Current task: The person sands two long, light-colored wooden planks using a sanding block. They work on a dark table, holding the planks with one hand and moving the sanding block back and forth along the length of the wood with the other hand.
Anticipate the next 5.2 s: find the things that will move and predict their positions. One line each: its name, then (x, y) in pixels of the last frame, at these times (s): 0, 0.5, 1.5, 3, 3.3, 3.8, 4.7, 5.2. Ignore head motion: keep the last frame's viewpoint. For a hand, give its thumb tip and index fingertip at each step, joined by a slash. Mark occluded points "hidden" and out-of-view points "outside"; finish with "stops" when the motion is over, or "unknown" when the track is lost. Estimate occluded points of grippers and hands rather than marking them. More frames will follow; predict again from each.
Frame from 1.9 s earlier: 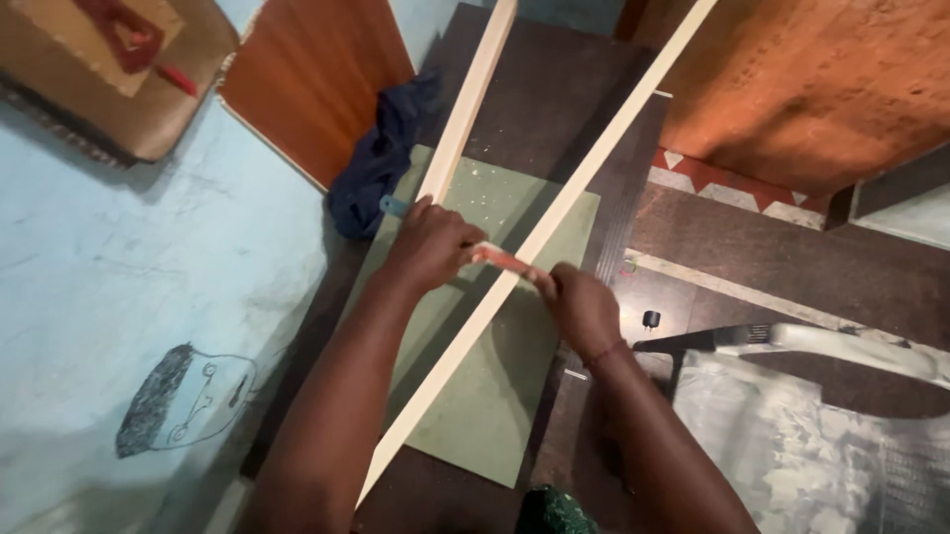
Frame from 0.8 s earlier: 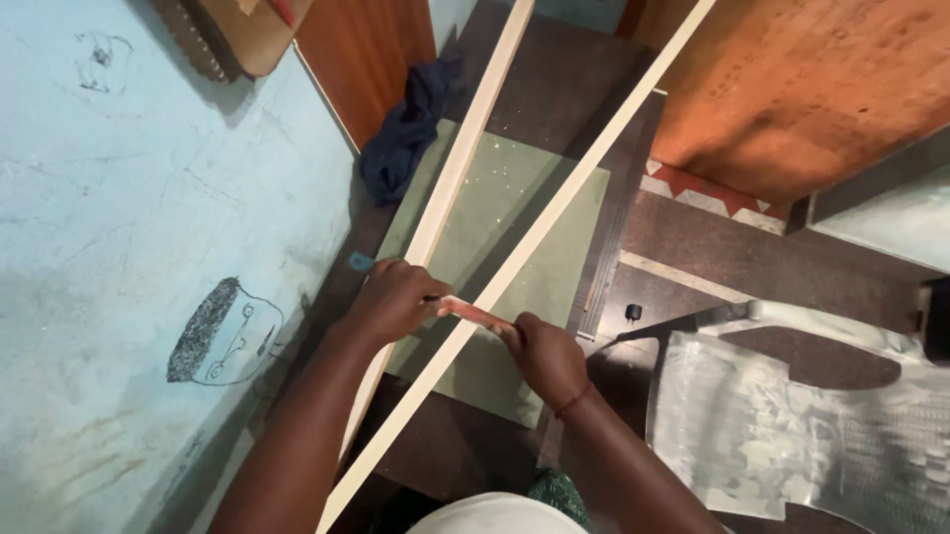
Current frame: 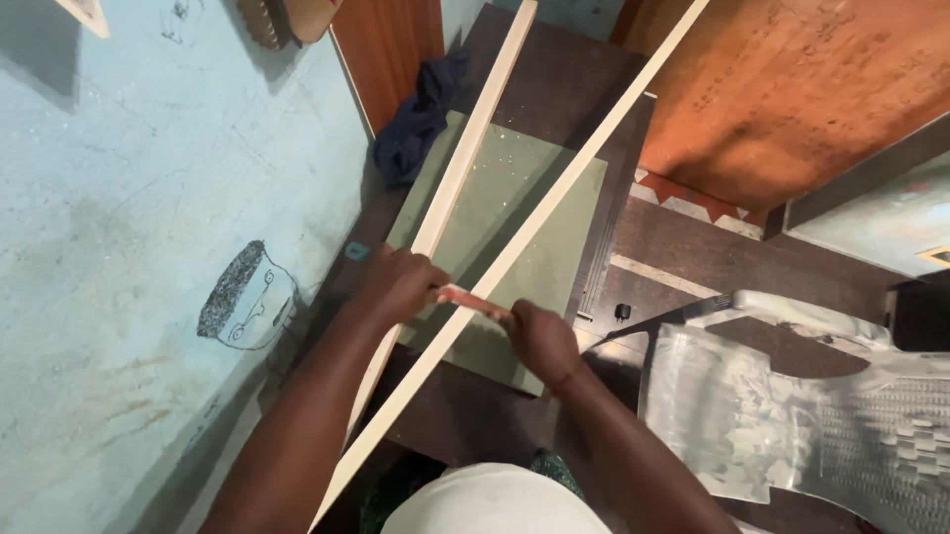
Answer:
blue and orange hacksaw blade: (448, 292) (467, 296) (455, 300) (446, 313) (394, 379) (437, 321) (432, 338) (475, 273)
left hand: (448, 295)/(447, 285) (461, 293)/(461, 294) (451, 309)/(455, 296) (445, 320)/(442, 313) (397, 382)/(396, 372) (437, 330)/(435, 321) (424, 338)/(431, 331) (463, 278)/(479, 262)
right hand: (498, 313)/(518, 321) (512, 328)/(528, 337) (501, 330)/(521, 339) (493, 338)/(515, 349) (447, 410)/(461, 418) (485, 351)/(506, 359) (476, 389)/(489, 385) (511, 311)/(528, 315)

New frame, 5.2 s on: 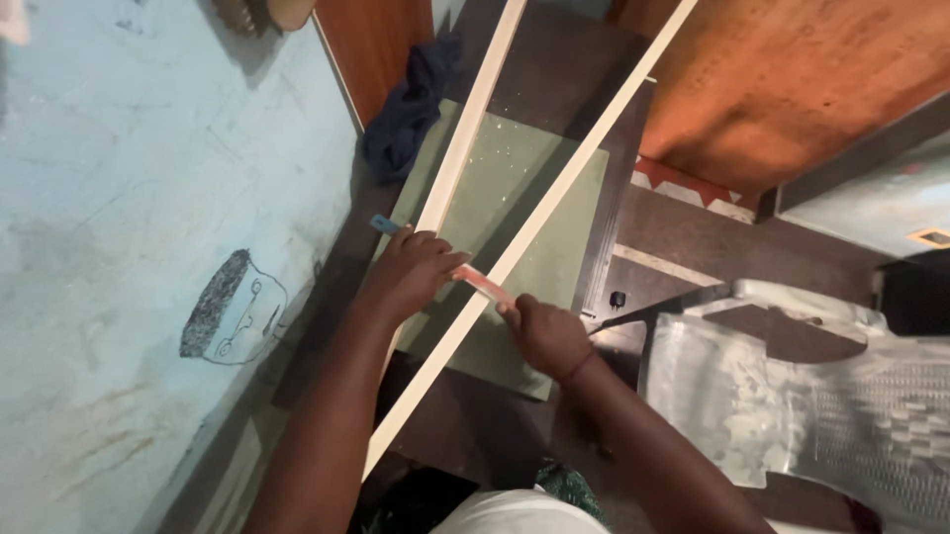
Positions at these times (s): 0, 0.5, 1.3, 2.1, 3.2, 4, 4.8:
blue and orange hacksaw blade: (462, 271) (459, 241) (479, 186) (511, 172) (534, 123) (562, 108) (582, 100)
left hand: (449, 277)/(465, 259) (446, 247)/(456, 223) (470, 188)/(473, 171) (499, 174)/(504, 162) (524, 120)/(529, 113) (567, 102)/(564, 97) (580, 93)/(579, 95)
right hand: (503, 308)/(519, 310) (514, 265)/(523, 265) (536, 210)/(538, 210) (562, 203)/(567, 202) (576, 155)/(578, 161) (604, 139)/(606, 143) (620, 121)/(624, 139)

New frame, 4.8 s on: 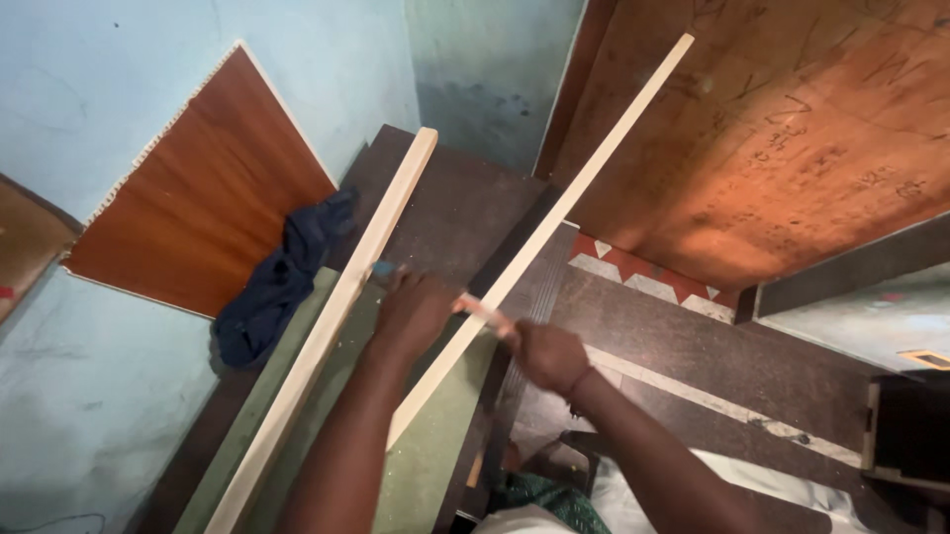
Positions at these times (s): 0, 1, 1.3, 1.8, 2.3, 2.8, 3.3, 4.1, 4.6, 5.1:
blue and orange hacksaw blade: (462, 301) (460, 274) (433, 308) (505, 213) (480, 243) (503, 219) (542, 169) (565, 156) (549, 177) (567, 122)
left hand: (453, 302)/(458, 296) (451, 275)/(455, 262) (421, 316)/(428, 292) (497, 213)/(500, 202) (463, 242)/(471, 229) (494, 219)/(497, 202) (532, 171)/(538, 155) (552, 149)/(564, 133) (536, 174)/(545, 158) (564, 120)/(570, 108)
right hand: (501, 330)/(516, 335) (501, 297)/(516, 305) (477, 326)/(492, 326) (541, 233)/(554, 251) (522, 261)/(538, 269) (538, 241)/(552, 253) (578, 192)/(588, 199) (598, 178)/(607, 186) (582, 196)/(587, 209) (600, 137)/(608, 161)

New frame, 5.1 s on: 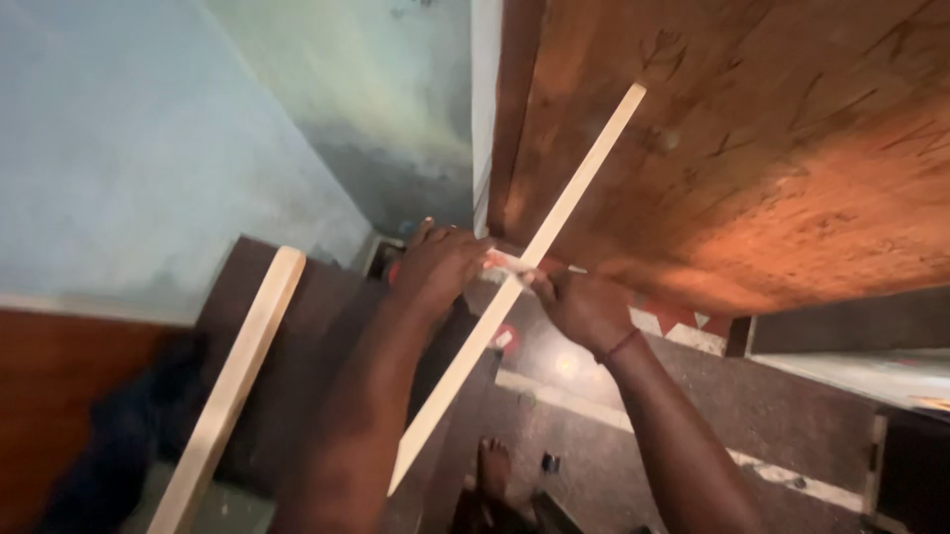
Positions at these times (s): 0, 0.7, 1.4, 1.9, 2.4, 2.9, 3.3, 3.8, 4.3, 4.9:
blue and orange hacksaw blade: (490, 258) (498, 290) (515, 278) (508, 279) (504, 267) (410, 389) (462, 330) (404, 397) (399, 373) (455, 271)
long light wooden plank: (393, 478) (393, 478) (393, 478) (393, 478) (393, 478) (393, 478) (393, 478) (393, 478) outside outside
left hand: (483, 259)/(492, 240) (487, 295)/(496, 270) (515, 284)/(515, 269) (504, 282)/(509, 275) (506, 271)/(507, 254) (406, 393)/(410, 377) (462, 334)/(465, 327) (386, 399)/(405, 381) outside/(348, 480) (379, 494)/(359, 485)
right hand: (529, 281)/(547, 296) (543, 314)/(566, 325) (560, 300)/(588, 314) (547, 304)/(577, 322) (552, 285)/(569, 289) (460, 412)/(476, 413) (512, 356)/(534, 368) (451, 421)/(478, 423) (459, 406)/(482, 409) (508, 320)/(514, 325)

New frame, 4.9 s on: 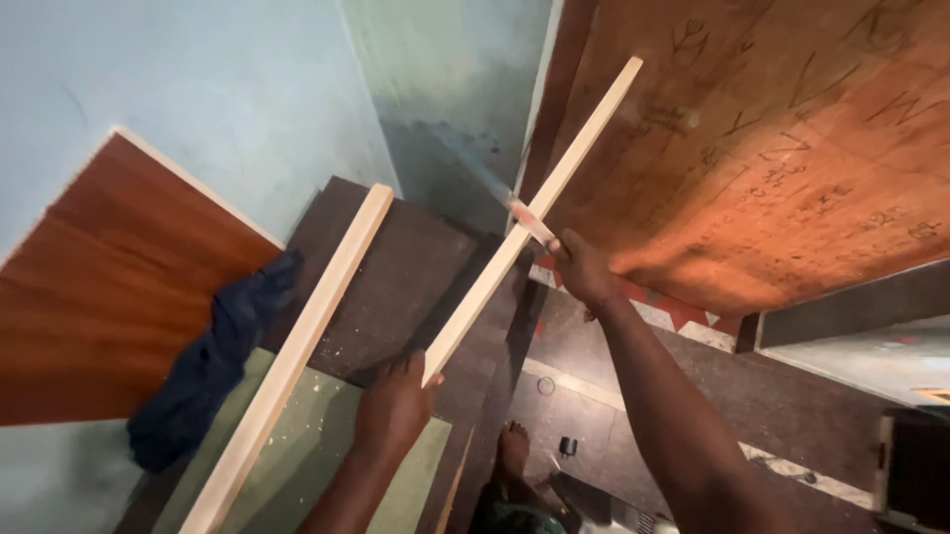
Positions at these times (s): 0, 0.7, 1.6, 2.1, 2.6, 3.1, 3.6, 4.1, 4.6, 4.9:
blue and orange hacksaw blade: (505, 197) (506, 202) (412, 338) (445, 315) (455, 312) (407, 344) (340, 422) (347, 426) (414, 342) (301, 489)
long light wooden plank: (401, 408) (395, 422) (377, 464) (348, 512) (342, 516) (332, 524) (329, 522) outside outside (328, 531)
left hand: (438, 379)/(419, 373) (446, 374)/(425, 353) (420, 423)/(397, 384) (366, 524)/(347, 492) (363, 519)/(344, 496) (360, 515)/(339, 497) (350, 526)/(320, 515) (349, 527)/(303, 484) (349, 531)/(306, 487) (350, 530)/(305, 497)
right hand: (551, 240)/(554, 249) (542, 248)/(553, 261) (463, 377)/(480, 381) (492, 364)/(507, 367) (482, 350)/(504, 353) (452, 384)/(468, 382) (394, 459)/(415, 457) (403, 460)/(418, 455) (455, 384)/(473, 387) (370, 518)/(395, 512)

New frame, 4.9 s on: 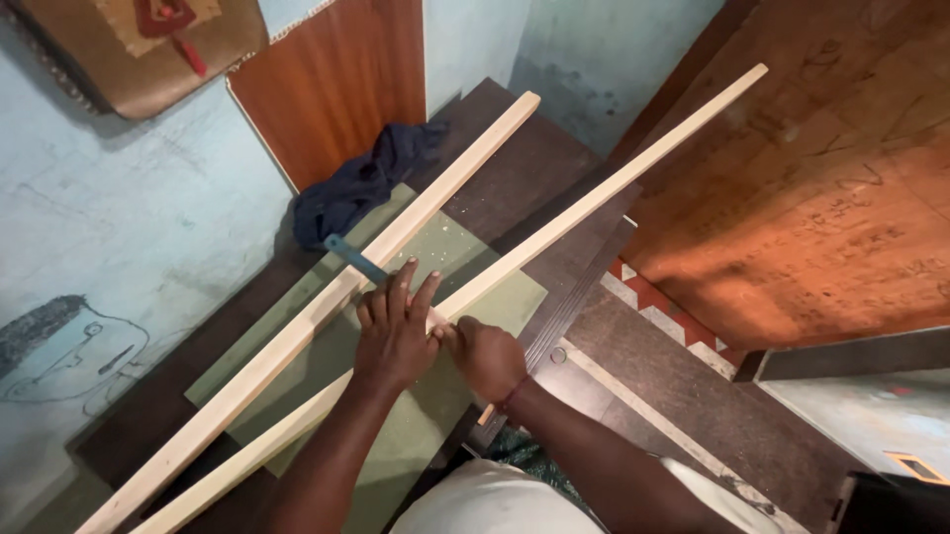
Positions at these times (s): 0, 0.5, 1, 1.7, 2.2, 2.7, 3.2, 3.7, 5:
blue and orange hacksaw blade: (398, 291) (466, 254) (507, 214) (465, 254) (360, 348) (305, 402) (333, 374) (338, 369) (231, 456)
long light wooden plank: (398, 341) (391, 349) (405, 329) (386, 363) stops
left hand: (440, 326)/(433, 271) (398, 367)/(376, 347) (387, 363)/(371, 343) (360, 341)/(359, 311) (348, 347)/(354, 338) (293, 413)/(299, 394) (321, 371)/(321, 368) (320, 374)/(326, 362) (200, 465)/(213, 454)
right hand: (448, 332)/(464, 340) (498, 293)/(508, 299) (529, 257)/(536, 268) (490, 294)/(504, 309) (411, 378)/(429, 383) (360, 442)/(374, 450) (385, 398)/(402, 407) (387, 395)/(408, 408) (298, 481)/(313, 482)

